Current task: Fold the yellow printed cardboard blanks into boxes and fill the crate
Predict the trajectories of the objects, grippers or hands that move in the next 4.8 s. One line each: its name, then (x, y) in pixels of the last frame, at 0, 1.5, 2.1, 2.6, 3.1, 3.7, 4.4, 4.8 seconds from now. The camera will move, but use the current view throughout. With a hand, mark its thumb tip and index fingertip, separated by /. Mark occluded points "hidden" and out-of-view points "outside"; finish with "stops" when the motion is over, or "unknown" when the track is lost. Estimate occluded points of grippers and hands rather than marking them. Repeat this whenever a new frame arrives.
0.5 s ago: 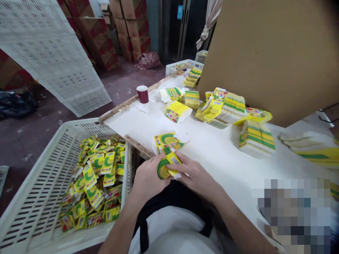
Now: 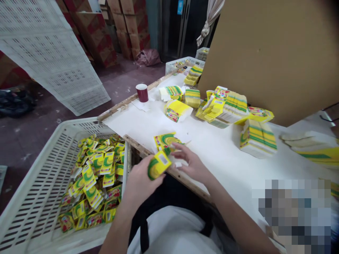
yellow printed cardboard box: (159, 164) (100, 185) stops
yellow printed cardboard box: (167, 140) (158, 163) (171, 168) (172, 174) (169, 165) (167, 169) (97, 168) (97, 168)
left hand: (157, 172)/(151, 156) (151, 158)/(151, 153) (175, 180)/(168, 156) (174, 179)/(171, 165) (170, 173)/(165, 158) (168, 178)/(165, 161) (131, 171)/(121, 159) (155, 171)/(152, 160)
right hand: (173, 165)/(172, 144) (171, 171)/(169, 169) (179, 171)/(178, 156) (172, 166)/(166, 154) (179, 167)/(170, 156) (173, 173)/(167, 166) (184, 147)/(176, 138) (183, 147)/(173, 138)

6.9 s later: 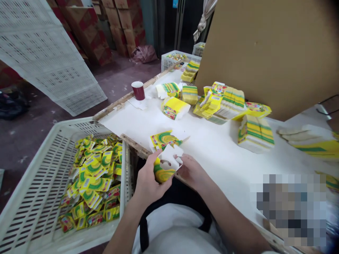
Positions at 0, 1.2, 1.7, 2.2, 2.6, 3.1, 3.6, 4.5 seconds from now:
yellow printed cardboard box: (167, 164) (168, 169) (170, 168) (165, 170) (164, 169) (168, 166) (100, 166) (100, 166)
yellow printed cardboard box: (163, 138) (163, 138) (163, 138) (163, 138) (163, 138) (163, 138) (164, 138) (147, 157)
left hand: (170, 174)/(160, 151) (168, 174)/(164, 157) (168, 174)/(165, 156) (166, 173)/(168, 159) (163, 174)/(163, 158) (166, 173)/(165, 155) (124, 162)/(99, 152) (133, 154)/(148, 150)

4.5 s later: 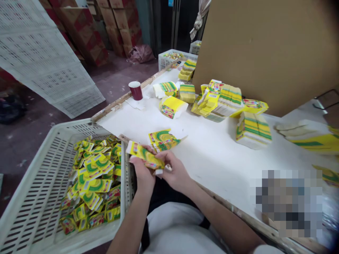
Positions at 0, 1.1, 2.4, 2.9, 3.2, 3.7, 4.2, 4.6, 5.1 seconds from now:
yellow printed cardboard box: (145, 156) (168, 165) (165, 168) (156, 168) (150, 165) (151, 167) (158, 169) (153, 165) (99, 188)
left hand: (132, 154)/(147, 149) (172, 173)/(162, 153) (166, 175)/(166, 156) (158, 173)/(152, 153) (155, 171)/(149, 157) (158, 173)/(150, 153) (160, 177)/(157, 154) (154, 170)/(146, 150) (142, 163)/(129, 149)
right hand: (156, 173)/(157, 159) (173, 156)/(165, 152) (171, 177)/(159, 172) (159, 172)/(151, 156) (159, 168)/(149, 154) (161, 169)/(150, 164) (167, 174)/(156, 173) (162, 169)/(159, 145) (176, 142)/(170, 132)

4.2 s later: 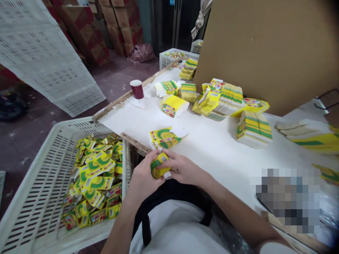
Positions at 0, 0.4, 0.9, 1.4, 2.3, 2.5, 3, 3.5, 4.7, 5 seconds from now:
yellow printed cardboard box: (160, 165) (155, 161) (103, 182) (103, 182) (103, 182) (103, 182) (103, 182) (103, 182) hidden hidden
yellow printed cardboard box: (162, 135) (162, 135) (163, 134) (135, 157) (166, 157) (171, 159) (166, 165) (164, 161) (88, 188) (88, 188)
left hand: (162, 173)/(159, 151) (156, 167)/(147, 148) (144, 160)/(131, 146) (124, 154)/(142, 150) (171, 171)/(163, 148) (173, 171)/(166, 149) (171, 172)/(163, 154) (165, 169)/(161, 153) (123, 166)/(106, 156) (157, 164)/(148, 149)
right hand: (169, 171)/(158, 170) (164, 166)/(160, 142) (177, 140)/(172, 130) (150, 185)/(148, 164) (172, 163)/(164, 157) (176, 155)/(177, 132) (166, 174)/(160, 150) (175, 165)/(162, 154) (176, 140)/(171, 131) (174, 148)/(170, 136)

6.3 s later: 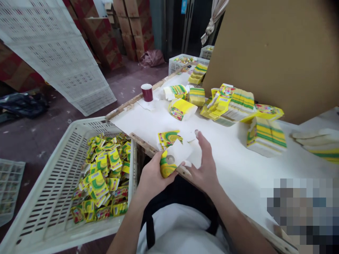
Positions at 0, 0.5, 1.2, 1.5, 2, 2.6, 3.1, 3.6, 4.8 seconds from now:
yellow printed cardboard box: (173, 158) (176, 165) (169, 166) (172, 168) (168, 166) (107, 169) stops
yellow printed cardboard box: (170, 137) (170, 137) (170, 137) (170, 137) (170, 137) (170, 137) (158, 149) (150, 155) (176, 166)
left hand: (176, 172)/(170, 151) (177, 175)/(176, 159) (170, 175)/(168, 159) (171, 176)/(171, 160) (169, 174)/(167, 158) (125, 162)/(104, 154) (164, 161)/(163, 146) (147, 153)/(159, 146) (178, 174)/(175, 156)
right hand: (181, 162)/(188, 139) (175, 162)/(171, 145) (180, 171)/(168, 165) (177, 173)/(169, 167) (172, 172)/(167, 159) (183, 143)/(178, 133) (169, 164)/(170, 147) (157, 172)/(160, 160) (174, 160)/(166, 152)

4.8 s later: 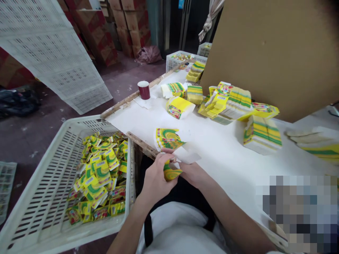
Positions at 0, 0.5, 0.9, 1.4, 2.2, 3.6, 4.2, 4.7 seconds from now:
yellow printed cardboard box: (174, 166) (170, 157) (168, 163) (166, 161) (168, 164) hidden (97, 188) (97, 188)
yellow printed cardboard box: (168, 134) (168, 134) (168, 134) (168, 134) (168, 134) (167, 137) (151, 160) (164, 152)
left hand: (176, 173)/(173, 156) (168, 168)/(164, 153) (168, 172)/(166, 157) (168, 170)/(164, 155) (168, 174)/(166, 157) (126, 159)/(105, 151) (149, 151)/(151, 146) (155, 153)/(157, 146)
right hand: (172, 160)/(163, 152) (176, 159)/(170, 143) (180, 167)/(169, 164) (176, 164)/(166, 160) (178, 170)/(170, 166) (182, 142)/(175, 132) (154, 185)/(158, 163) (171, 166)/(168, 156)

